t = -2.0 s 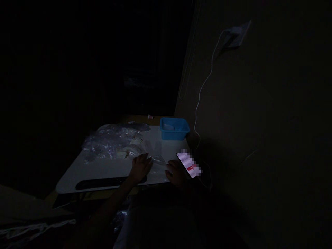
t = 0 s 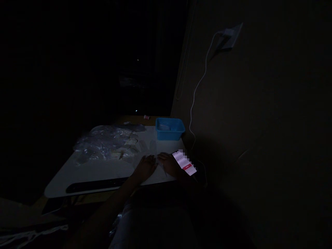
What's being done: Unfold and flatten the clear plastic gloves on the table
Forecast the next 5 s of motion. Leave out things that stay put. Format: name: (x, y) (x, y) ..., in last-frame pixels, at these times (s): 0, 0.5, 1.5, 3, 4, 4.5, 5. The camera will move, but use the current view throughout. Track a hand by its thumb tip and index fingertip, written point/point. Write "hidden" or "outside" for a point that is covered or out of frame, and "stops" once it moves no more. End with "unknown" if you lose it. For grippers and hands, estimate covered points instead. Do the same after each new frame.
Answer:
left hand: (156, 164)/(156, 160) (153, 163)/(157, 160) (153, 167)/(158, 160) (144, 156)/(146, 152) (154, 166)/(155, 159) (155, 165)/(157, 159) (157, 164)/(159, 160)
right hand: (164, 164)/(156, 160) (167, 171)/(159, 168) (169, 172)/(163, 168) (161, 168)/(156, 163) stops

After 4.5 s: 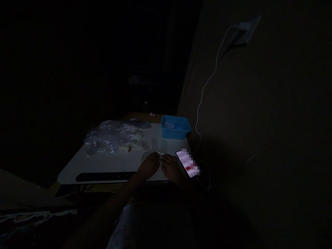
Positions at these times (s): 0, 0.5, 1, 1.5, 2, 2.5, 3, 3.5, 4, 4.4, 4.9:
left hand: (159, 162)/(161, 156) (160, 161)/(163, 157) (161, 161)/(162, 159) (162, 161)/(162, 159) (162, 158)/(162, 156) (158, 160)/(161, 156) (141, 182)/(148, 174) (144, 180)/(149, 175) (144, 176)/(148, 164) (143, 171)/(147, 168) (142, 160)/(145, 159)
right hand: (162, 165)/(159, 160) (162, 166)/(159, 159) (166, 164)/(162, 157) (169, 172)/(165, 166) (176, 184)/(170, 176) (172, 181)/(168, 170) (169, 181)/(165, 175) (169, 176)/(164, 170) (168, 171)/(163, 170) (168, 168)/(166, 167) (165, 157)/(165, 162)

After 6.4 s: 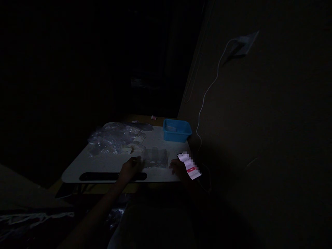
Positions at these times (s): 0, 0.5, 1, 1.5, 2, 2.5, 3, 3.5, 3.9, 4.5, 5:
left hand: (140, 161)/(140, 160) (143, 163)/(143, 160) (144, 163)/(143, 159) (143, 164)/(144, 160) (141, 167)/(141, 161) (138, 169)/(141, 162) (157, 170)/(158, 160) (156, 172)/(154, 162) (156, 172)/(155, 161) (154, 171)/(154, 161) (152, 169)/(153, 159)
right hand: (171, 164)/(170, 164) (164, 165)/(166, 159) (165, 165)/(164, 163) (164, 167)/(162, 165) (166, 168)/(166, 161) (167, 169)/(167, 162) (167, 169)/(167, 162) (169, 170)/(169, 163) (165, 169)/(166, 162) (162, 170)/(162, 163) (162, 171)/(161, 163)

